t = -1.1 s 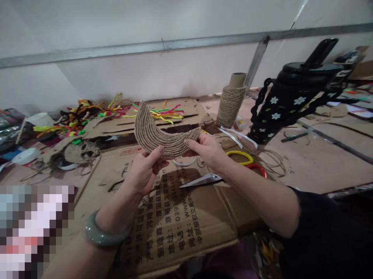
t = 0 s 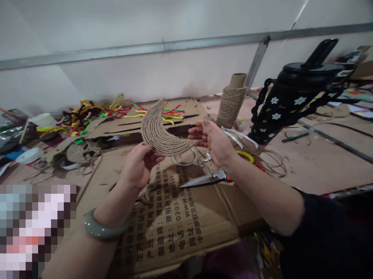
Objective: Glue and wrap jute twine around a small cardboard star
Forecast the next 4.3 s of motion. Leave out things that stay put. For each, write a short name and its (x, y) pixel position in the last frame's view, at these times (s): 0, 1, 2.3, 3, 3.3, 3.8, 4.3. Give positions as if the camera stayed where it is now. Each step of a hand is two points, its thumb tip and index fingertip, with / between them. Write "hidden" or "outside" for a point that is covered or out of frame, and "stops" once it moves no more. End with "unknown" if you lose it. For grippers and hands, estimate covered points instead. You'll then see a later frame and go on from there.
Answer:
twine-covered cardboard crescent moon: (156, 135) (157, 136) (161, 148) (166, 144) (161, 140) (172, 141) (174, 144)
left hand: (155, 146)/(157, 141) (150, 141)/(149, 142) unknown
right hand: (202, 119)/(197, 127) (199, 123)/(199, 121) (190, 134)/(186, 133) (188, 134)/(192, 140) (190, 131)/(188, 129) (198, 129)/(193, 124) (194, 130)/(196, 131)

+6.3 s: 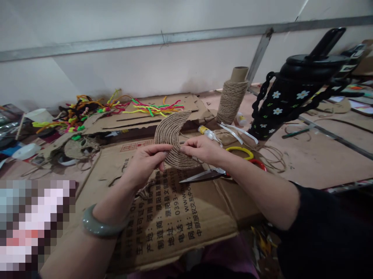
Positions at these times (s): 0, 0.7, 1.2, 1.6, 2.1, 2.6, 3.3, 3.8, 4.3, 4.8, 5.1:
twine-covered cardboard crescent moon: (167, 139) (162, 135) (161, 133) (157, 131) (152, 130) (160, 132) (157, 130) (154, 133) (156, 133) (166, 145) (171, 153)
left hand: (169, 154)/(173, 148) (166, 149)/(168, 143) (166, 149)/(168, 141) (164, 146)/(164, 139) (160, 144)/(159, 136) (166, 147)/(167, 141) (163, 146)/(163, 138) (160, 144)/(160, 138) (161, 145)/(161, 139) (173, 152)/(172, 148) (172, 156)/(167, 146)
right hand: (179, 148)/(190, 156) (179, 150)/(182, 157) (178, 150)/(177, 149) (178, 152)/(176, 142) (181, 146)/(177, 141) (180, 143)/(185, 152) (177, 149)/(171, 137) (200, 129)/(203, 121) (197, 132)/(198, 122) (195, 141)/(198, 132) (199, 149)/(198, 136)

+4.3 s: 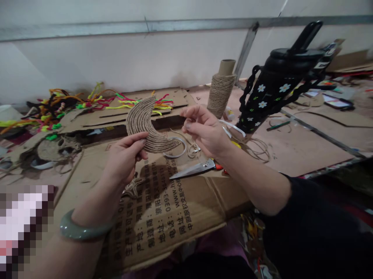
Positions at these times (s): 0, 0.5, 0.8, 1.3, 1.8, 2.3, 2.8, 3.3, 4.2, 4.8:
twine-covered cardboard crescent moon: (142, 130) (154, 143) (160, 150) (149, 141) stops
left hand: (148, 142)/(148, 136) (161, 150)/(161, 146) (160, 153)/(156, 144) (162, 154)/(163, 143) (159, 152)/(160, 150) (154, 149)/(154, 152) (144, 139)/(153, 146) (147, 149)/(149, 156) (137, 141)/(149, 152) (143, 149)/(144, 159)
right hand: (185, 128)/(185, 118) (183, 137)/(185, 128) (186, 145)/(185, 131) (176, 155)/(168, 136) (173, 156)/(164, 141) (172, 154)/(165, 139) (173, 158)/(156, 134) (173, 169)/(148, 143) (165, 179)/(137, 179) (166, 188)/(136, 189)

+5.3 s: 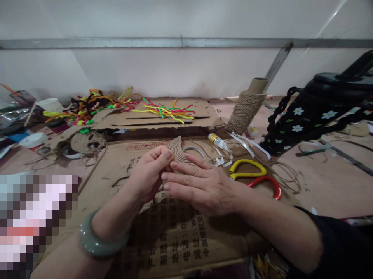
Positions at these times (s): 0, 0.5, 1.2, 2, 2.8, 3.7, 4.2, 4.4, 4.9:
left hand: (174, 149)/(167, 165) (180, 156)/(180, 152) (177, 149)/(175, 156) (174, 145)/(172, 147) (171, 143)/(168, 157) (168, 143)/(169, 152) (167, 141)/(167, 149) (162, 137)/(165, 150) (165, 149)/(163, 130)
right hand: (187, 193)/(164, 189) (188, 189)/(168, 180) (183, 187)/(173, 181) (182, 186)/(174, 181) (190, 173)/(179, 169) (186, 182)/(173, 174) (192, 165)/(183, 158) (191, 171)/(189, 158) (188, 172)/(183, 157)

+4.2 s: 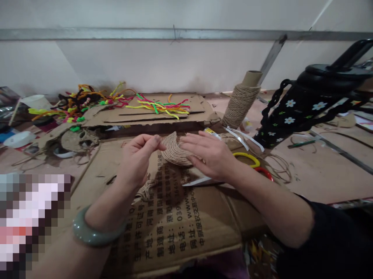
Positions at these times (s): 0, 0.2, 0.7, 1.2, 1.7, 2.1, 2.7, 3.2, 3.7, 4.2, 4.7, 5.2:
twine-covered cardboard crescent moon: (172, 151) (172, 151) (170, 153) (170, 138) (168, 145) (184, 158) (181, 161) (181, 162) (182, 160) (184, 156) stops
left hand: (160, 136)/(161, 144) (156, 132)/(159, 145) (158, 144)/(156, 125) (149, 137)/(145, 125) (170, 142)/(169, 140) (183, 154)/(185, 151) (179, 151)/(183, 148) (181, 154)/(183, 154) (182, 155)/(184, 153) stops
right hand: (187, 160)/(178, 153) (187, 166)/(184, 153) (184, 167)/(179, 152) (185, 158)/(182, 137) (185, 155)/(183, 135) (186, 146)/(191, 156) (185, 150)/(187, 162) (183, 152)/(189, 164) (185, 151)/(189, 157) (188, 149)/(183, 149) stops

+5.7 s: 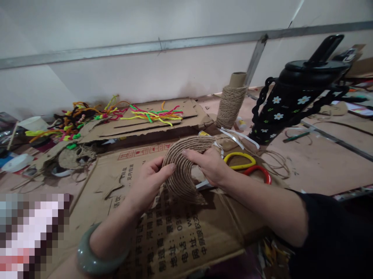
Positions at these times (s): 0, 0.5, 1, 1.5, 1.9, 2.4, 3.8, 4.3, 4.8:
twine-covered cardboard crescent moon: (178, 161) (177, 154) (173, 150) (170, 147) (169, 146) (168, 147) (172, 148) (171, 148) (167, 145)
left hand: (178, 164)/(182, 159) (175, 162)/(181, 155) (175, 161)/(179, 158) (172, 159)/(174, 153) (172, 159)/(173, 154) (171, 158)/(172, 155) (174, 161)/(176, 155) (173, 161)/(175, 157) (171, 158)/(173, 155)
right hand: (181, 151)/(181, 151) (181, 150)/(180, 151) (177, 156)/(179, 159) (175, 157)/(178, 159) (175, 156)/(178, 159) (178, 154)/(179, 159) (182, 146)/(184, 157) (185, 143)/(185, 154) (175, 155)/(182, 163)

